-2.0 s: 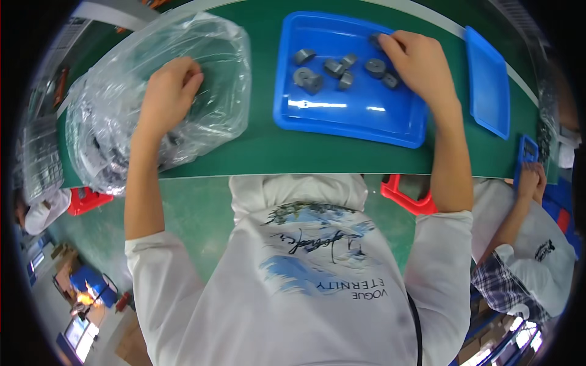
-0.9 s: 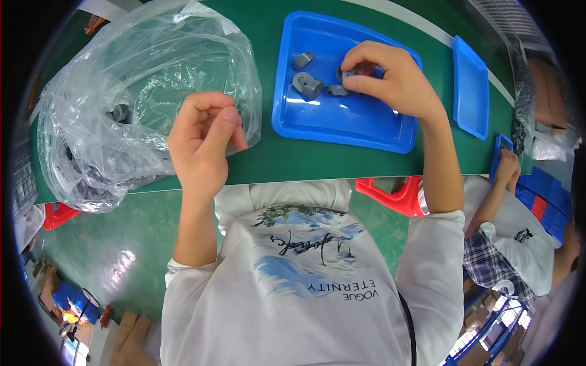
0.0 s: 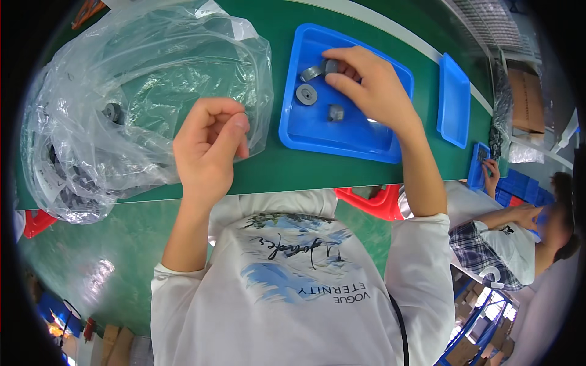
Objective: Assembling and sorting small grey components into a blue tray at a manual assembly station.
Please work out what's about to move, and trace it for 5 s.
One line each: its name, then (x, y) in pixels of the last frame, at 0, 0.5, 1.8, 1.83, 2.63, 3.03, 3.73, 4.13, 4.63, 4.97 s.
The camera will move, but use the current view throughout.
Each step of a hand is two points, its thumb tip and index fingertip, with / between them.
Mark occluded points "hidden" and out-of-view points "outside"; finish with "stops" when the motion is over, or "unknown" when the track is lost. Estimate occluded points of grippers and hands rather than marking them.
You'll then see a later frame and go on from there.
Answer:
round grey component: (310, 73) (302, 79) (325, 63) (325, 63) (325, 63) (312, 72) (320, 58) (310, 53) (307, 43) (299, 45)
round grey component: (331, 67) hidden (333, 82) (333, 82) (333, 82) (345, 78) (356, 68) (345, 58) (335, 53) (333, 51)
right hand: (332, 79)/(325, 56) (321, 73)/(315, 57) (383, 43)/(379, 40) (382, 43)/(379, 40) (373, 72)/(369, 53) (341, 77)/(339, 66) (346, 79)/(348, 59) (344, 70)/(350, 63) (332, 58)/(333, 50) (318, 57)/(320, 52)

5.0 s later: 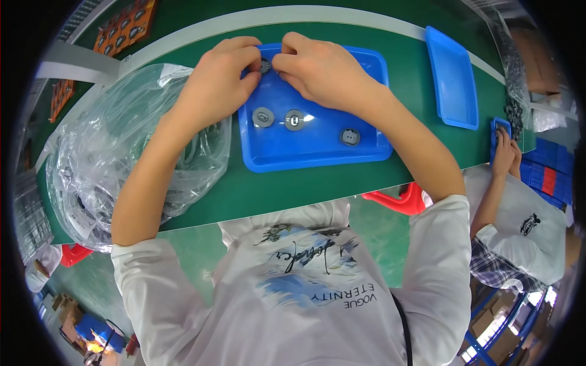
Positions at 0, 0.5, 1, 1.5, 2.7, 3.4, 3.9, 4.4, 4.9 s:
round grey component: (263, 117) (263, 117) hidden hidden hidden hidden (266, 82) stops
round grey component: (294, 120) (294, 120) hidden hidden hidden (294, 86) (283, 81) stops
round grey component: (355, 76) (355, 76) (355, 76) (355, 76) (355, 76) (355, 76) (355, 76) (355, 76) (342, 70)
left hand: (255, 72)/(250, 68) (257, 73)/(252, 62) (284, 115)/(285, 107) (295, 108)/(290, 102) (295, 114)/(296, 102) (261, 103)/(265, 92) (255, 89)/(259, 80) (259, 87)/(258, 72) (281, 55)/(278, 40)
right hand: (286, 72)/(286, 67) (306, 86)/(308, 72) (317, 95)/(305, 83) (319, 98)/(310, 80) (318, 96)/(312, 88) (310, 99)/(303, 89) (299, 92)/(291, 84) (361, 57)/(362, 42) (343, 72)/(345, 64)

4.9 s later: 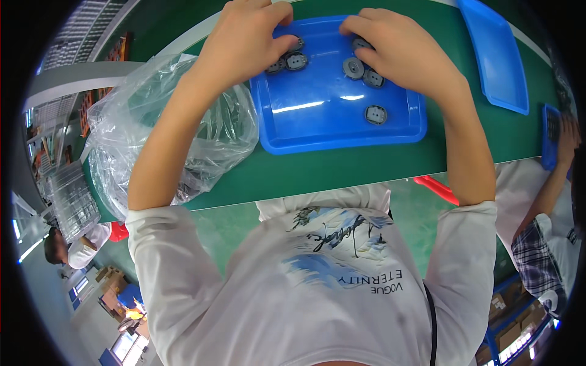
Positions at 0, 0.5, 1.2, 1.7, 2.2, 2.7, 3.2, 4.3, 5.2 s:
round grey component: (361, 45) (335, 36) (317, 39) stops
round grey component: hidden hidden hidden hidden hidden hidden hidden (391, 53) (334, 59)
round grey component: (353, 68) (353, 68) (353, 68) (353, 68) (349, 87) (345, 107) (343, 72) (320, 55) (313, 60)
round grey component: (373, 78) (373, 78) (373, 78) (373, 78) (365, 66) (358, 56) (356, 47) hidden (330, 39)
left hand: (291, 38)/(284, 23) (289, 37)/(283, 24) (286, 39)/(283, 21) (296, 45)/(296, 28) (351, 84)/(349, 69) (342, 115)/(333, 99) (332, 84)/(337, 73) (314, 70)/(310, 60) (335, 155)/(329, 144)
right hand: (361, 46)/(363, 38) (346, 38)/(339, 30) (332, 46)/(330, 41) (356, 44)/(351, 27) (363, 82)/(352, 61) (368, 60)/(356, 39) (366, 52)/(358, 35) (397, 42)/(398, 28) (354, 63)/(348, 56)

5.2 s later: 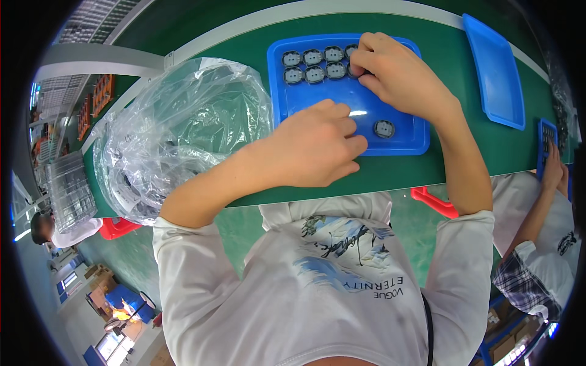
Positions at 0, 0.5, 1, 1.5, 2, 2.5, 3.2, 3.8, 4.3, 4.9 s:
clear plastic bag of components: (179, 135) (179, 135) (179, 135) (171, 141) (176, 139) (166, 142) (167, 150) (158, 139) (144, 140) (137, 135)
round grey component: (384, 129) (384, 129) hidden hidden hidden (362, 49) (372, 56) stops
left hand: (347, 162)/(342, 151) (308, 77)/(314, 39) (284, 104)/(271, 81) (197, 139)/(189, 129) (194, 135)/(180, 122) (172, 151)/(163, 139) (200, 129)/(189, 111) (161, 152)/(150, 144) (122, 104)/(122, 100) (149, 71)/(142, 71)
right hand: (367, 77)/(363, 70) (375, 76)/(376, 63) (399, 115)/(395, 97) (402, 59)/(402, 53) (399, 57)/(395, 51) (377, 49)/(375, 49) (239, 133)/(231, 129) (180, 137)/(162, 122) (157, 169)/(136, 153) (139, 140)/(129, 122)

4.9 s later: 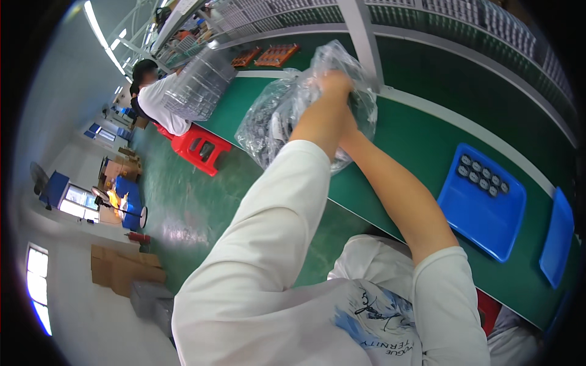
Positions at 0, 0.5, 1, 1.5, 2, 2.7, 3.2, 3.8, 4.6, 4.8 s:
clear plastic bag of components: (307, 110) (308, 113) (290, 115) (303, 114) (297, 116) (326, 108) stops
handful of grey components: hidden hidden hidden hidden (443, 81) (529, 189) (538, 195) (547, 200) (549, 213) (551, 212)
round grey component: hidden hidden hidden hidden hidden hidden hidden (428, 143) (440, 148) (439, 147)
left hand: (351, 80)/(343, 74) (337, 79)/(328, 74) (286, 70)/(284, 69) (325, 76)/(326, 71) (327, 70)/(316, 68) (512, 180)/(520, 144) (515, 210)/(509, 198) (435, 160)/(434, 154) stops
right hand: (316, 114)/(318, 95) (310, 112)/(318, 103) (294, 98)/(296, 94) (330, 101)/(331, 92) (436, 47)/(433, 59) (541, 166)/(532, 154) (529, 182)/(517, 173) (556, 179)/(548, 170) (555, 202)/(551, 192) (558, 202)/(553, 190)

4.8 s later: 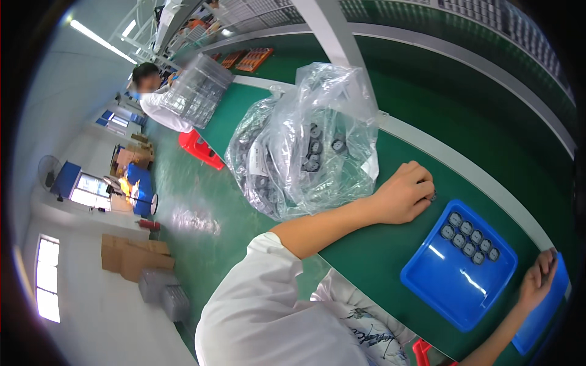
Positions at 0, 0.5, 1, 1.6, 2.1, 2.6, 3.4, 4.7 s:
handful of grey components: (547, 273) (548, 282) hidden hidden hidden hidden (527, 283) hidden
round grey component: (430, 196) (425, 195) (424, 195) (439, 203) (467, 235) (487, 262) (486, 253) (486, 253)
round grey component: hidden hidden (487, 295) (494, 275) (504, 262) (504, 260) (502, 252) (502, 252)
left hand: (427, 204)/(427, 199) (418, 205)/(431, 188) (419, 204)/(424, 196) (434, 212)/(440, 208) (485, 271)/(490, 268) (483, 264)/(488, 259) (429, 233)/(456, 215) (448, 226)/(458, 223)
right hand: (556, 264)/(555, 250) (560, 264)/(557, 250) (490, 297)/(493, 286) (501, 282)/(507, 275) (506, 269)/(507, 268) (510, 266)/(512, 260) (542, 255)/(530, 251) (481, 282)/(487, 271)

